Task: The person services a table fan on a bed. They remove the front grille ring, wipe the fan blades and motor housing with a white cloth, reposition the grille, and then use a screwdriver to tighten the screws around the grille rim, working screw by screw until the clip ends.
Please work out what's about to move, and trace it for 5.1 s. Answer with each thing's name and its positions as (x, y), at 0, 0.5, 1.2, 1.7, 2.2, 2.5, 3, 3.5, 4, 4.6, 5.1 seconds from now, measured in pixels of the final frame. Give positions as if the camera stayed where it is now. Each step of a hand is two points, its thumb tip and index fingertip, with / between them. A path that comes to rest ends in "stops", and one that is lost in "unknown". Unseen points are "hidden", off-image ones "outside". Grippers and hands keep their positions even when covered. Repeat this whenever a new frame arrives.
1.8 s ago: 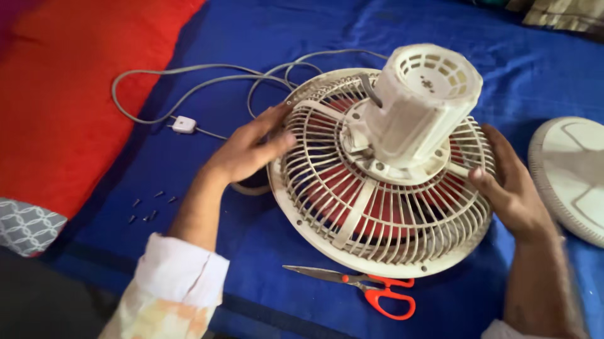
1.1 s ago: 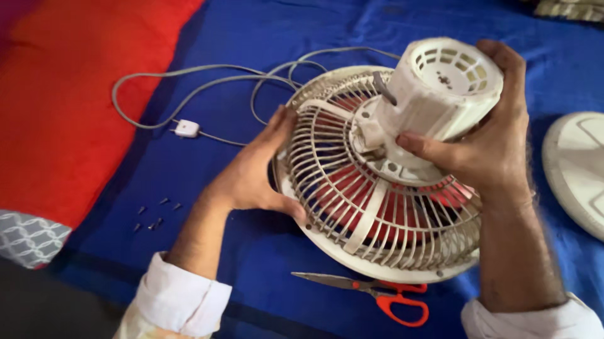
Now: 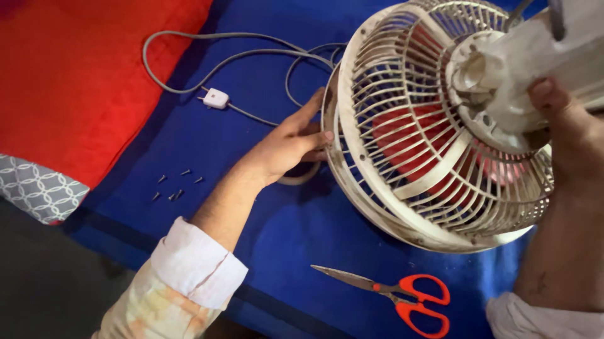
white fan head with motor, rear grille and red blades: (477, 108) (459, 111) (458, 110) (456, 113) (478, 124) (475, 124) (489, 122) (501, 127) (515, 136) (527, 142) (515, 123)
round white front grille: (329, 127) (334, 146) (341, 162) (354, 183) (379, 215) (383, 220) (423, 233) (480, 247) (488, 247) (489, 257) (489, 239)
left hand: (330, 135)/(325, 91) (328, 126)/(328, 90) (335, 125)/(351, 113) (340, 123)/(357, 109) (348, 137)/(353, 106) (345, 139)/(348, 104) (368, 146)/(371, 113) (433, 236)/(440, 231) (443, 233)/(432, 240) (459, 245)/(493, 170) (586, 122)/(575, 4)
right hand: (530, 95)/(552, 54) (507, 102)/(523, 68) (500, 99)/(513, 63) (491, 96)/(520, 71) (526, 132)/(550, 71) (509, 157)/(546, 86) (549, 222)/(574, 208) (497, 255)/(514, 239) (495, 255)/(506, 249) (538, 249)/(603, 204) (514, 238)/(584, 180)

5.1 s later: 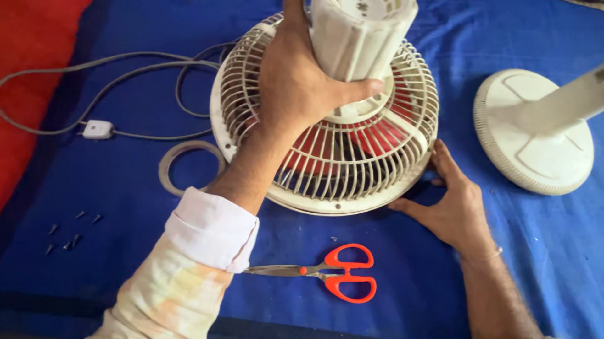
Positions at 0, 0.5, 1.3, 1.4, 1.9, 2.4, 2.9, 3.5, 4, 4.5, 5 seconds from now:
white fan head with motor, rear grille and red blades: (335, 99) (341, 96) (324, 66) (322, 62) (329, 72) (313, 67) (331, 77) (343, 76) (375, 57) (354, 23) (321, 38)
round white front grille: (330, 213) (342, 205) (377, 160) (379, 158) (384, 158) (418, 135) (449, 111) (444, 94) (457, 86) (417, 77) (385, 97)
left hand: (382, 86)/outside (375, 68)/outside unknown
right hand: (391, 203)/(435, 136) (385, 196)/(434, 125) (391, 173)/(406, 140) (391, 168)/(411, 139) (392, 162)/(425, 136) (398, 157)/(432, 121) (403, 157)/(445, 118) (402, 167)/(426, 112) (406, 148)/(440, 108) (382, 113)/(420, 77) (366, 138)/(391, 112)

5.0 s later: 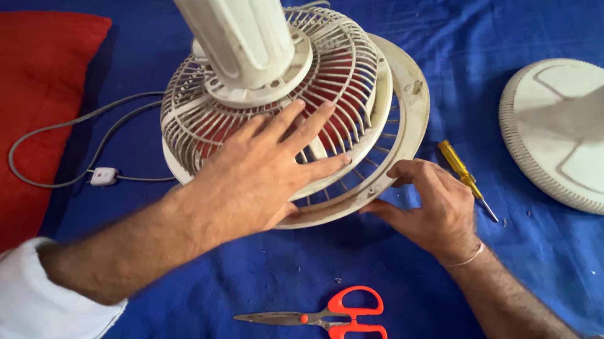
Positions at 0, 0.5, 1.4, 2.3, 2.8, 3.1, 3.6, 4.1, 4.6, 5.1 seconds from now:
white fan head with motor, rear grille and red blades: (269, 94) (264, 80) (132, 35) (157, 81) (139, 81) hidden (232, 50) (316, 94) (342, 111) (345, 115)
round white front grille: (373, 165) (369, 158) (368, 179) (427, 219) (382, 229) (384, 217) (361, 128) (482, 136) (514, 154) (517, 190)
left hand: (294, 205)/(351, 155) (321, 156)/(354, 115) (212, 203)/(287, 100) (296, 284)/(349, 205) (234, 242)/(304, 166) (213, 268)/(286, 155) (303, 129)/outside outside (306, 42)/outside (249, 44)/outside
right hand: (361, 205)/(391, 171) (364, 198)/(391, 164) (422, 193)/(442, 144) (452, 201)/(469, 136) (419, 212)/(416, 123) (399, 217)/(417, 122) (459, 97)/outside (479, 119)/outside (529, 188)/(500, 147) (505, 231)/(503, 202)

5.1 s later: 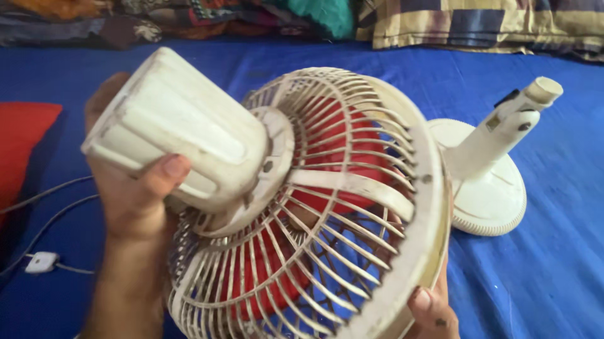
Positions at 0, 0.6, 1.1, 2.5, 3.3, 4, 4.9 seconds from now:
white fan head with motor, rear grille and red blades: (278, 188) (287, 186) (291, 189) (329, 193) (331, 197) (311, 189) (314, 207)
round white front grille: (440, 231) (446, 229) (447, 230) (358, 322) (349, 323) (336, 310) outside
left hand: (180, 156)/(131, 83) (196, 156)/(147, 88) (202, 157)/(155, 92) (228, 193)/(183, 163) (205, 216)/(222, 224) (184, 206)/(198, 206) (186, 220)/(195, 199)
right hand: (436, 270)/(434, 242) (444, 270)/(439, 235) (435, 285)/(443, 189) (452, 189)/(420, 176) (436, 196)/(419, 193) (416, 192)/(406, 199) (429, 226)/(410, 221)

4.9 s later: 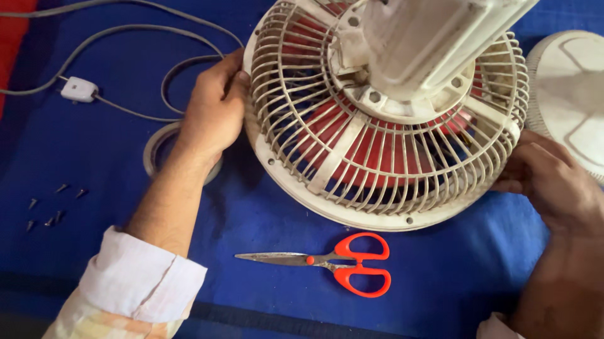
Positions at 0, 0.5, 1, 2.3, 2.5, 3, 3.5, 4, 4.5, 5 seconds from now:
white fan head with motor, rear grille and red blades: (394, 94) (357, 93) (360, 90) (376, 88) (382, 87) (381, 95) stops
round white front grille: (377, 229) (342, 230) (346, 229) (355, 228) (357, 225) (348, 236) (349, 242) (348, 244) (347, 244) (350, 239)
yellow screwdriver: hidden hidden hidden (522, 149) (526, 153) (559, 197) (545, 217) (464, 250) (427, 243) (435, 231)
left hand: (248, 73)/(259, 51) (221, 61)/(234, 45) (224, 59)/(239, 44) (225, 59)/(225, 33) (233, 61)/(236, 39) (233, 77)/(237, 49) (231, 79)/(233, 48) (231, 81)/(234, 51) (230, 82)/(233, 52) (233, 79)/(238, 50)
right hand: (511, 145)/(485, 138) (491, 158)/(506, 134) (476, 153)/(475, 136) (500, 155)/(521, 128) (504, 154)/(518, 150) (549, 197)/(550, 171) (563, 235)/(569, 233) (486, 268)/(509, 251) (434, 252)/(449, 227) (441, 239)/(444, 207)

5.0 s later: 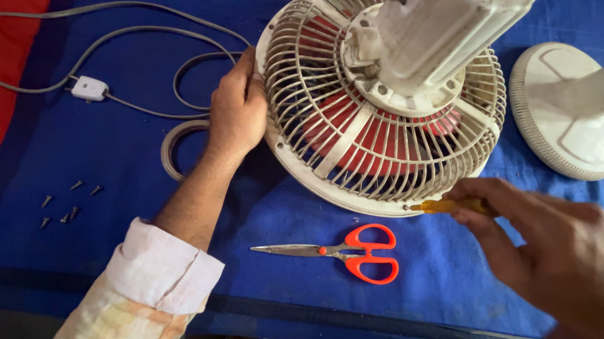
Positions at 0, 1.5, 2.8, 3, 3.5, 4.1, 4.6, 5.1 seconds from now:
white fan head with motor, rear grille and red blades: (392, 92) (385, 90) (388, 67) (384, 71) (389, 82) stops
round white front grille: (373, 215) (403, 228) (403, 228) (403, 228) (394, 236) (400, 237) stops
yellow screwdriver: (448, 206) (431, 178) (438, 144) (436, 157) (441, 172) (449, 174) (448, 179) (447, 180)
left hand: (255, 73)/(259, 46) (358, 203)/(360, 196) (320, 160)/(344, 138) (321, 174)/(352, 151) (330, 181)/(360, 161) (338, 183)/(372, 159) (340, 186)/(372, 162) (335, 192)/(366, 165)
right hand: (455, 213)/(456, 184) (436, 171)/(441, 160) (458, 128)/(450, 128) (455, 142)/(448, 136) (454, 165)/(457, 145) (457, 169)/(462, 148) (455, 178)/(459, 156) (453, 179)/(457, 159)

